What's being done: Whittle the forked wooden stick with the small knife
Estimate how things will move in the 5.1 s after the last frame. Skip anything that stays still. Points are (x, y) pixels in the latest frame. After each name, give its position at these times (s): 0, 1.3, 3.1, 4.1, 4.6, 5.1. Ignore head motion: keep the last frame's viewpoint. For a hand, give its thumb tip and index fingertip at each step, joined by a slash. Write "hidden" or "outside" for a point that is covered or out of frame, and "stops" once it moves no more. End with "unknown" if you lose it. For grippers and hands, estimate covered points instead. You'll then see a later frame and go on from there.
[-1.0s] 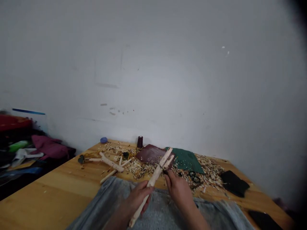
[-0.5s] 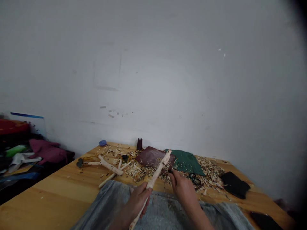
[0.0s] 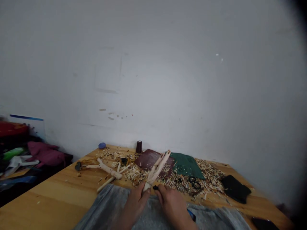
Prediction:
forked wooden stick: hidden (146, 185) (148, 187) (145, 188) (144, 185) (153, 191)
small knife with blue and black handle: (156, 188) (165, 180) (174, 172) (164, 179) (161, 182) (178, 171)
right hand: (158, 191)/(159, 193) (167, 183)/(166, 184) (174, 176)/(174, 174) (166, 182)/(165, 182) (163, 184)/(162, 183) (178, 176)/(176, 172)

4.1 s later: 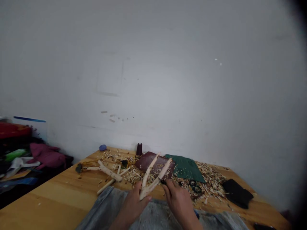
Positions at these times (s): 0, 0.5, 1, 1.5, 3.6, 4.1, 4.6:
forked wooden stick: (144, 191) (143, 188) (152, 193) (146, 189) hidden hidden hidden
small knife with blue and black handle: (164, 182) (161, 184) (178, 173) (163, 188) (163, 183) (166, 181) (170, 178)
left hand: (147, 196)/(146, 184) (146, 192)/(147, 183) (151, 201)/(154, 195) (149, 198)/(147, 180) unknown
right hand: (165, 185)/(165, 185) (163, 187)/(162, 185) (177, 178)/(176, 174) (165, 191)/(163, 182) (165, 187)/(164, 185) (167, 185)/(167, 185) (170, 182)/(170, 183)

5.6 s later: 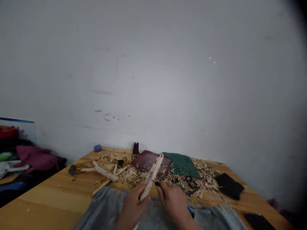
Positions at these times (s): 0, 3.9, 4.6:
forked wooden stick: (148, 187) (149, 199) (149, 199)
left hand: (148, 197)/(151, 188) (151, 191)/(150, 203) (153, 194)/(154, 203)
right hand: (160, 187)/(160, 190) (164, 192)/(160, 189) (166, 188)/(162, 186)

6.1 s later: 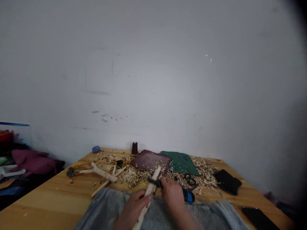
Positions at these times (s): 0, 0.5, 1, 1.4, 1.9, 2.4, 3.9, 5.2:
forked wooden stick: (147, 198) (147, 201) (146, 203) (146, 203) (147, 200) (146, 202) (147, 191) hidden
small knife with blue and black handle: (160, 185) (159, 188) (157, 190) (164, 181) (154, 192) (170, 179) (159, 185) (163, 185)
right hand: (170, 184)/(165, 182) (164, 189)/(160, 186) (163, 191)/(159, 188) (173, 184)/(169, 182) (162, 192)/(157, 190) (176, 183)/(171, 180) (169, 187)/(164, 185) (167, 188)/(163, 185)

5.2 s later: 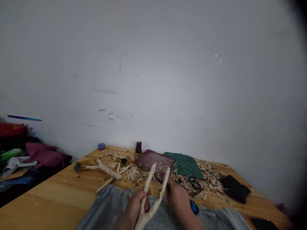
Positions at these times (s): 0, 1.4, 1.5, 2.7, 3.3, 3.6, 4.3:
forked wooden stick: hidden (153, 210) (153, 210) (157, 218) (157, 216) (156, 216) (150, 204)
small knife with blue and black handle: (167, 186) (157, 194) (157, 193) (160, 189) (163, 186) (166, 182) (174, 176)
right hand: (171, 189)/(167, 186) (158, 196)/(157, 193) (160, 195)/(158, 193) (166, 192)/(162, 190) (169, 189)/(165, 186) (172, 186)/(168, 181) (177, 182)/(174, 180)

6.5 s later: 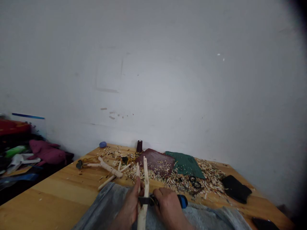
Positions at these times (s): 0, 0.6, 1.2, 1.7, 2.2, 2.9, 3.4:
forked wooden stick: (144, 206) (144, 204) (148, 204) (152, 204) (167, 180) (155, 167) (158, 169)
small knife with blue and black handle: (153, 201) (156, 198) (153, 204) (157, 199) (172, 181) (170, 183) (164, 187)
right hand: (158, 201)/(155, 199) (161, 199)/(155, 195) (156, 208)/(148, 198) (156, 202)/(153, 200) (175, 186)/(171, 173) (173, 186)/(171, 183) (168, 190)/(164, 188)

